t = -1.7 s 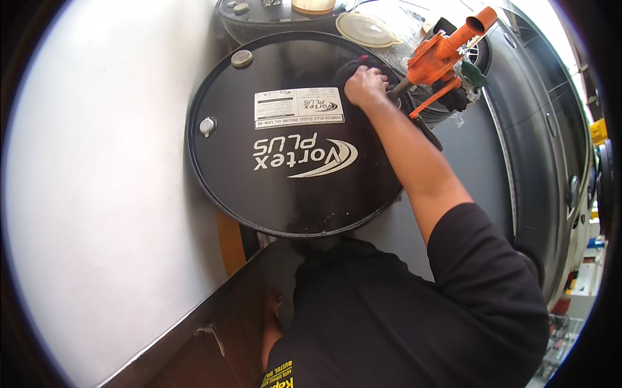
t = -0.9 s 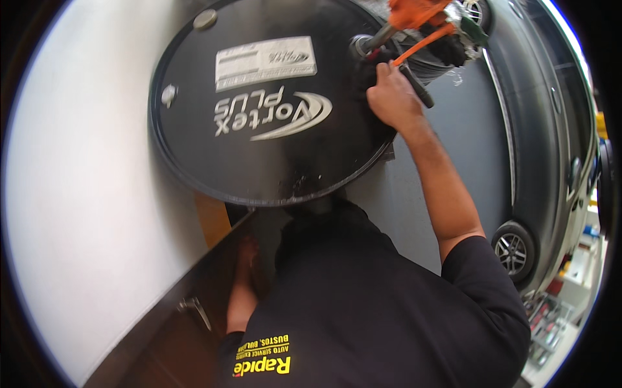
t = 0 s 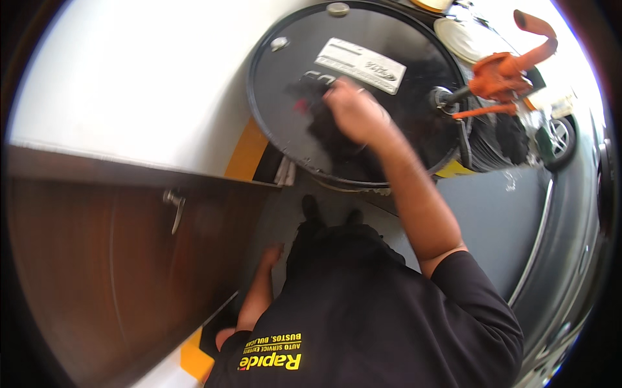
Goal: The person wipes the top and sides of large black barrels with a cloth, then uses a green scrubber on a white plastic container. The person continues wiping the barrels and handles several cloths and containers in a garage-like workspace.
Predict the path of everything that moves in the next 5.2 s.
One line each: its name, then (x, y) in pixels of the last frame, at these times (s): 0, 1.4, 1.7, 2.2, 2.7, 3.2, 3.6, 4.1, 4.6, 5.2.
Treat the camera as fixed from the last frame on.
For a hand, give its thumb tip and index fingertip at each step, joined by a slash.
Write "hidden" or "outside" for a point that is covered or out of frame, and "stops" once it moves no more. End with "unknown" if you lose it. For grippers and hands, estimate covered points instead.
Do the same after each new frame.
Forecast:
black and red cloth: (323, 118) (317, 173) (385, 145) (367, 176) (324, 180) (353, 178) (358, 184) (360, 192) (366, 175) (354, 190)
left hand: (281, 247)/(282, 249) (272, 260)/(272, 265) (267, 244)/(267, 247) (273, 239)/(275, 244) (273, 242)/(269, 247) (270, 246)/(269, 249) (268, 240)/(266, 244) (283, 213)/(282, 213) (349, 210)/(352, 198) (343, 194)/(329, 172)
right hand: (327, 102)/(331, 109) (330, 163)/(337, 161) (407, 136)/(411, 135) (385, 176)/(389, 167) (338, 193)/(335, 167) (361, 199)/(357, 176) (357, 190)/(370, 181) (368, 178)/(382, 183) (376, 181)/(390, 181) (354, 182)/(369, 176)

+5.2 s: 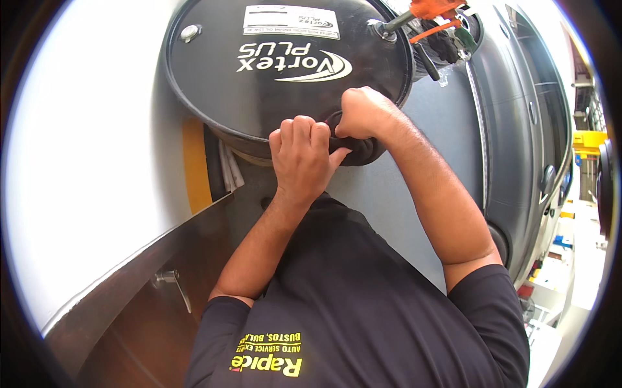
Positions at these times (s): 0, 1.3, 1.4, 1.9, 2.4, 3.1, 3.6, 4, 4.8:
black and red cloth: (352, 142) (354, 178) (343, 194) (312, 313) (323, 325) (304, 316) (294, 310) (300, 299) (397, 146)
round reddish trash bin lid: hidden hidden (311, 353) (311, 353) (318, 350) (332, 385) (326, 369) (317, 348) hidden
left hand: (341, 151)/(327, 135) (307, 216)/(293, 188) (303, 239)/(290, 212) (334, 327)/(323, 325) (330, 319)/(325, 327) (340, 373)/(335, 379) (321, 354)/(318, 360) (343, 311)/(330, 318) (300, 239)/(291, 237)
right hand: (345, 134)/(351, 122) (361, 122)/(335, 128) (336, 140)/(306, 154) (299, 311)/(294, 319) (314, 329)/(308, 328) (314, 351)/(309, 354) (290, 320)/(288, 322) (297, 301)/(287, 295) (410, 142)/(405, 132)

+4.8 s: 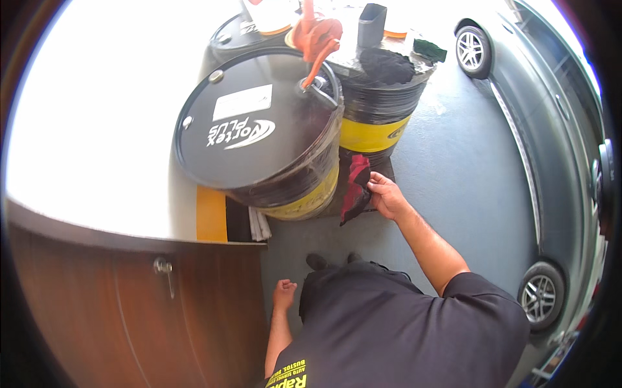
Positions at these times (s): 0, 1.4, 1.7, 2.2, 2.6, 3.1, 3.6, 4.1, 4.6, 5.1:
black and red cloth: (356, 188) (452, 102) (397, 59) (393, 63) stops
black cloth: (386, 66) (382, 70) (349, 86) (242, 154) (233, 93) (220, 106) (233, 94) (282, 76) (219, 106) (209, 125)
left hand: (295, 284)/(289, 282) (370, 69)/(374, 66) (346, 115)/(331, 98) (261, 153)/(235, 141) (250, 86)/(237, 81) (235, 106)/(225, 94) (250, 114)/(247, 88) (291, 91)/(299, 78) (228, 117)/(225, 98) (224, 145)/(216, 124)
right hand: (367, 181)/(362, 173) (462, 100)/(459, 93) (405, 60)/(400, 53) (372, 123)/(364, 115) (364, 173)/(360, 168) (238, 118)/(232, 110) (228, 103)/(230, 94) (264, 72)/(280, 71) (212, 117)/(222, 100) (202, 142)/(209, 123)

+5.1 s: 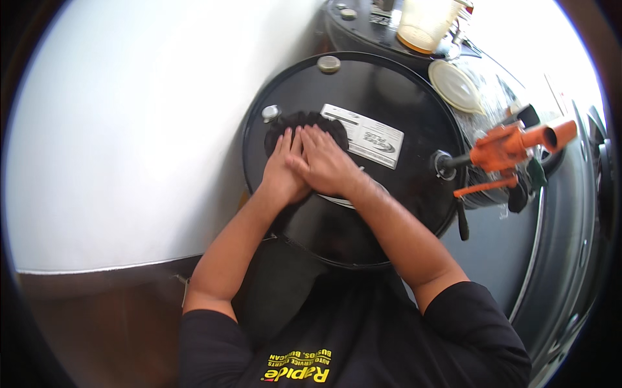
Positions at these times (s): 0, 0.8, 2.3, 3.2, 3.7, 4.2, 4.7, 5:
black cloth: (306, 139) (420, 119) (423, 201) (385, 220) (381, 112) (299, 194) (377, 116) (332, 113)
left hand: (311, 169)/(311, 135) (407, 150)/(430, 132) (422, 222)/(442, 192) (387, 251)/(403, 219) (397, 139)/(398, 107) (318, 229)/(316, 190) (393, 135)/(394, 110) (349, 126)/(341, 102)
right hand: (289, 160)/(304, 129) (409, 106)/(434, 118) (418, 203)/(444, 186) (382, 248)/(406, 216) (375, 119)/(377, 104) (302, 228)/(300, 188) (366, 186)/(391, 156) (388, 206)/(394, 183)

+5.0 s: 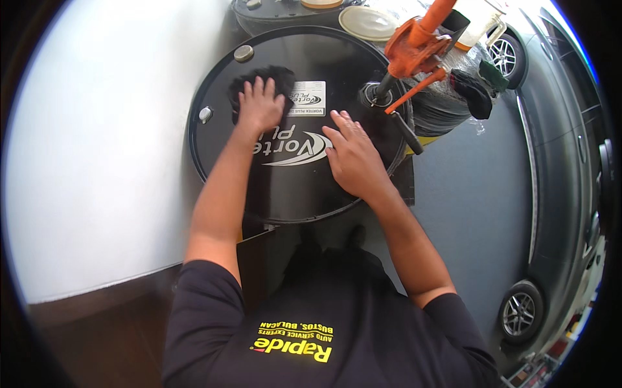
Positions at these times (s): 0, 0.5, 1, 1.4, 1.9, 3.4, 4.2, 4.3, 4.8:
black cloth: (262, 92) (312, 172) (289, 86) (316, 76) (290, 191) (396, 191) (493, 128) (498, 119) (483, 88)
dark gray cut-open plastic container: (453, 29) (453, 29) (453, 29) (453, 29) (453, 29) (453, 29) (448, 32) (440, 31) (486, 80)
left hand: (281, 97)/(268, 80) (288, 215)/(289, 198) (286, 265)/(285, 259) (272, 264)/(269, 258) (281, 214)/(283, 199) (398, 238)/(396, 230) (444, 37)/(417, 9) (440, 43)/(416, 19) (489, 108)/(473, 78)
right hand: (329, 150)/(328, 128) (305, 206)/(296, 175) (276, 102)/(280, 75) (308, 84)/(321, 63) (288, 230)/(281, 206) (408, 188)/(403, 182) (506, 135)/(499, 129) (512, 125)/(503, 117) (496, 91)/(490, 86)

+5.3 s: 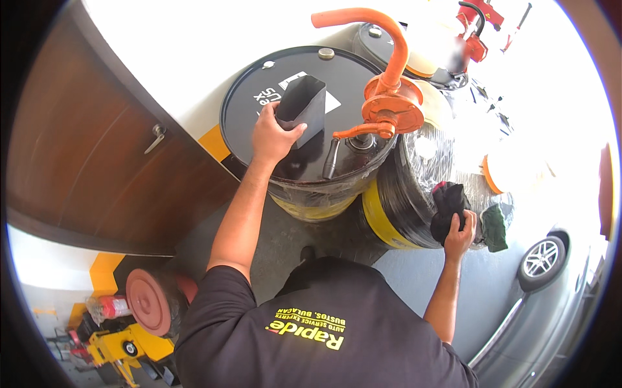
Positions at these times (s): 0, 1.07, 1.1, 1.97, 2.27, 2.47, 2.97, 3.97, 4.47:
black and red cloth: (439, 197) (439, 197) (439, 197) (439, 197) (439, 197) (439, 197) (439, 197) (439, 197) (449, 213)
black cloth: (450, 210) (462, 220) (463, 221) (444, 205) (448, 207) (458, 216) (460, 219) (454, 218) (456, 298)
translucent lidded measuring pitcher: (511, 167) (519, 174) (520, 173) (525, 61) outside (247, 5) (292, 58) (308, 65) (308, 65)
left hand: (303, 125)/(280, 104) (532, 193)/(523, 172) (533, 192)/(524, 174) unknown
right hand: (457, 214)/(463, 213) (439, 214)/(446, 206) (438, 217)/(446, 207) (445, 207)/(452, 203) (454, 208)/(459, 206) (466, 215)/(471, 215) (466, 222)/(472, 218) (446, 218)/(451, 213) (461, 299)/(460, 297)

